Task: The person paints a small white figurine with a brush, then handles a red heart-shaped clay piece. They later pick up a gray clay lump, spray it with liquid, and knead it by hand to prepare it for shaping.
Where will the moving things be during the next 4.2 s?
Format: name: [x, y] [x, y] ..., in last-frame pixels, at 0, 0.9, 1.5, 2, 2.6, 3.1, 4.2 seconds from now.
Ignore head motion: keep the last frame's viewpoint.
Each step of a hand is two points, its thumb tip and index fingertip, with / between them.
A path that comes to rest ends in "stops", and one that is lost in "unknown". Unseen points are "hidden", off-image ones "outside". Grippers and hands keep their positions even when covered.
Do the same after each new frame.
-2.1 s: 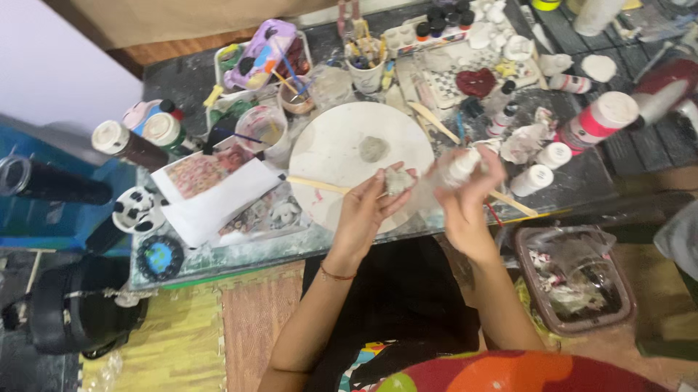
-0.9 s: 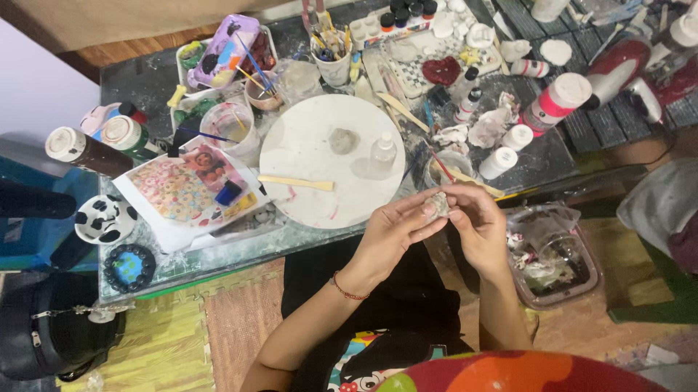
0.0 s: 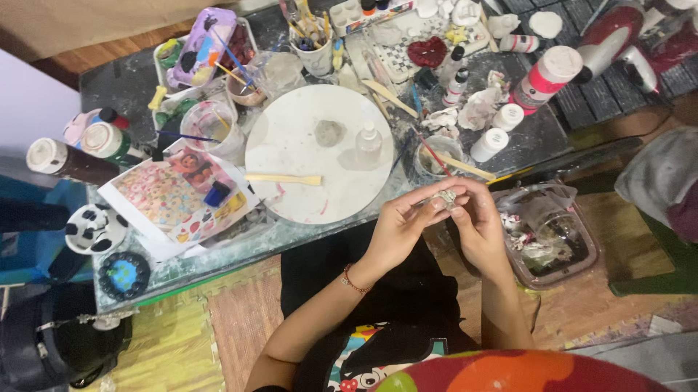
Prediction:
gray clay lump: [446, 198] [470, 213] [451, 206] [450, 214] [453, 205] [455, 203] [468, 210]
left hand: [438, 205]/[452, 183] [451, 228]/[474, 197] [441, 197]/[460, 191] [445, 206]/[461, 194] [453, 211]/[463, 189] [452, 206]/[465, 187] [465, 221]/[457, 165]
right hand: [451, 208]/[453, 185] [463, 210]/[466, 204] [461, 201]/[451, 184] [462, 212]/[446, 198] [462, 201]/[457, 187] [462, 200]/[460, 185] [481, 214]/[455, 184]

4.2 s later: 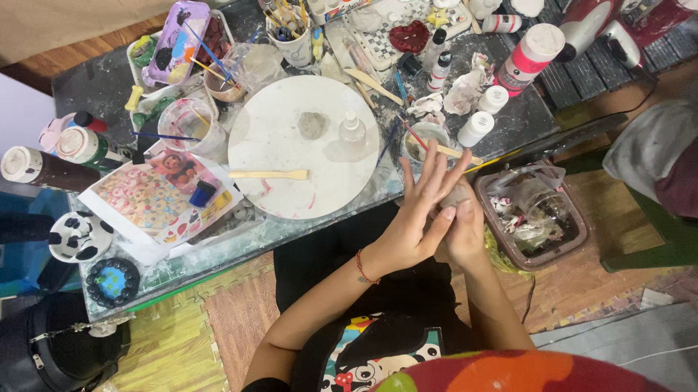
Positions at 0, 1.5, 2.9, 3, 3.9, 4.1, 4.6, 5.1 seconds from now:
left hand: [454, 209]/[442, 152] [448, 195]/[455, 155] [458, 204]/[470, 163] [457, 203]/[469, 161] [443, 200]/[473, 175] [446, 204]/[463, 194] [446, 189]/[452, 182] [442, 196]/[448, 189]
right hand: [471, 200]/[444, 171] [473, 198]/[444, 189] [479, 179]/[447, 177] [483, 180]/[452, 164] [466, 200]/[442, 206] [462, 212]/[436, 206] [448, 202]/[444, 181] [452, 204]/[436, 190]

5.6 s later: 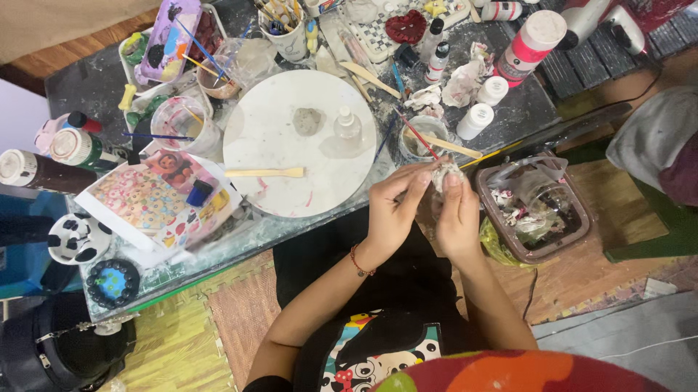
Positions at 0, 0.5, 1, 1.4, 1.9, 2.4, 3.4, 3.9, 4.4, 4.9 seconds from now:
gray clay lump: [445, 176] [450, 179] [453, 185] [460, 189] [463, 176] [419, 182] [400, 195] [410, 203] [408, 212] [404, 214]
left hand: [428, 177]/[439, 163] [437, 197]/[439, 166] [437, 182]/[454, 166] [453, 201]/[466, 172] [445, 196]/[461, 158] [405, 168]/[437, 156] [395, 176]/[416, 148] [390, 168]/[426, 138] [390, 164]/[429, 139] [396, 162]/[427, 132]
right hand: [454, 178]/[435, 183] [449, 182]/[436, 177] [457, 185]/[439, 191] [479, 192]/[448, 176] [478, 179]/[452, 174] [417, 187]/[418, 166] [417, 187]/[398, 158] [398, 204]/[390, 184] [406, 217]/[399, 174] [414, 203]/[382, 182]

